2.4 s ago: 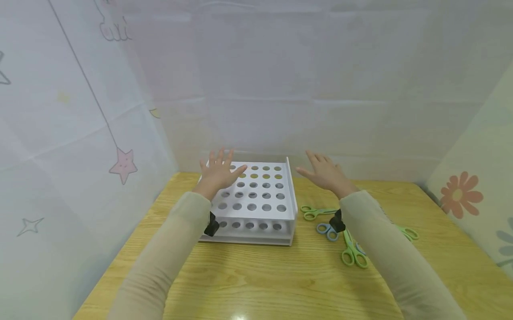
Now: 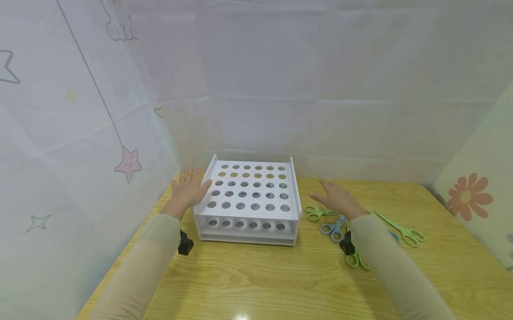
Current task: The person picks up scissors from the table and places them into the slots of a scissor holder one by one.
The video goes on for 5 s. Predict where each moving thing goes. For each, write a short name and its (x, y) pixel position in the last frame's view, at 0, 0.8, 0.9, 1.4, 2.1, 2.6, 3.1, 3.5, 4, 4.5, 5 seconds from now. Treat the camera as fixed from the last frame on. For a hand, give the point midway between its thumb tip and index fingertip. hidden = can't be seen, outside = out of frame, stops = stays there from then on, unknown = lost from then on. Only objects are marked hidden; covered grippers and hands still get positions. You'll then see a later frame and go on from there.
small green scissors: (321, 212) (321, 212) (321, 212) (321, 212) (321, 212) (321, 212) (314, 213) (313, 213) (312, 212) (316, 208) (318, 197)
right hand: (321, 187) (320, 198) (320, 200) (319, 205) (319, 210) (317, 214) (317, 219) (317, 222) (318, 221) (322, 213) (324, 201)

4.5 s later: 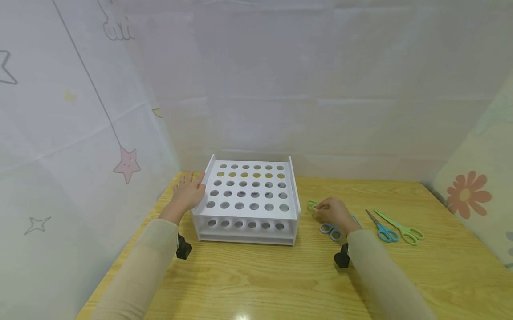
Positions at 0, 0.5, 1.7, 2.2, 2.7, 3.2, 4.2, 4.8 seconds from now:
small green scissors: (316, 207) (317, 196) (330, 180) (331, 173) (330, 164) (323, 156) (300, 156) (290, 165)
right hand: (322, 212) (323, 201) (342, 177) (346, 169) (345, 159) (339, 150) (317, 151) (308, 158)

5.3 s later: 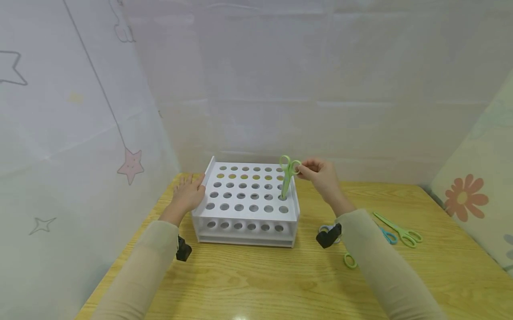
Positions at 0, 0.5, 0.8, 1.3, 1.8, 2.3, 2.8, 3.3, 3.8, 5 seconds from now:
small green scissors: (289, 173) (287, 177) (287, 179) (287, 184) (286, 187) (286, 188) (285, 189) (285, 188) (284, 190) (282, 193)
right hand: (304, 168) (302, 172) (302, 175) (301, 179) (300, 183) (299, 181) (298, 183) (297, 182) (297, 185) (296, 189)

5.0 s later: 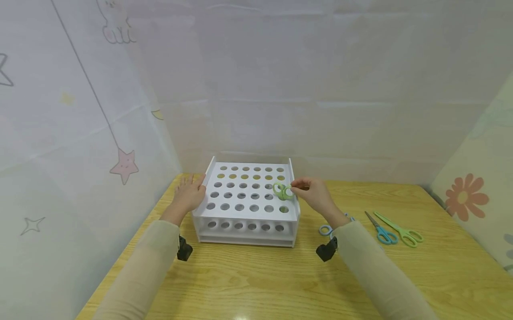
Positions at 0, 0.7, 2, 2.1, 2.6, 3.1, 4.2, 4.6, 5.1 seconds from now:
right hand: (296, 189) (302, 182) (327, 184) (330, 185) (339, 190) (345, 195) (351, 212) (350, 220) (348, 227)

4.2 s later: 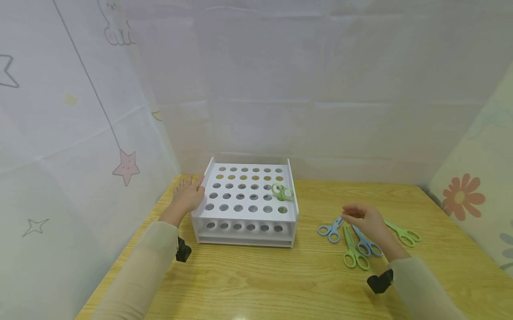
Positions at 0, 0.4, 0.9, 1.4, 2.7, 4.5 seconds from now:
small light blue scissors: (333, 228) (333, 228) (333, 228) (333, 228) (332, 229) (336, 208)
right hand: (349, 212) (348, 220) (346, 227) (343, 231) (336, 243) (345, 215)

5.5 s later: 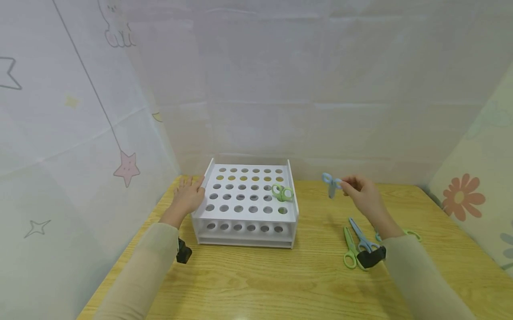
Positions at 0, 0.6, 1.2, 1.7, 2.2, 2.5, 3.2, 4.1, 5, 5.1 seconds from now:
small light blue scissors: (333, 184) (321, 168) (310, 158) (304, 159) (297, 166) (295, 169) (292, 178) (288, 191) (285, 198) (285, 198)
right hand: (347, 184) (340, 164) (331, 154) (325, 153) (318, 160) (316, 162) (312, 170) (306, 180) (303, 189) (302, 191)

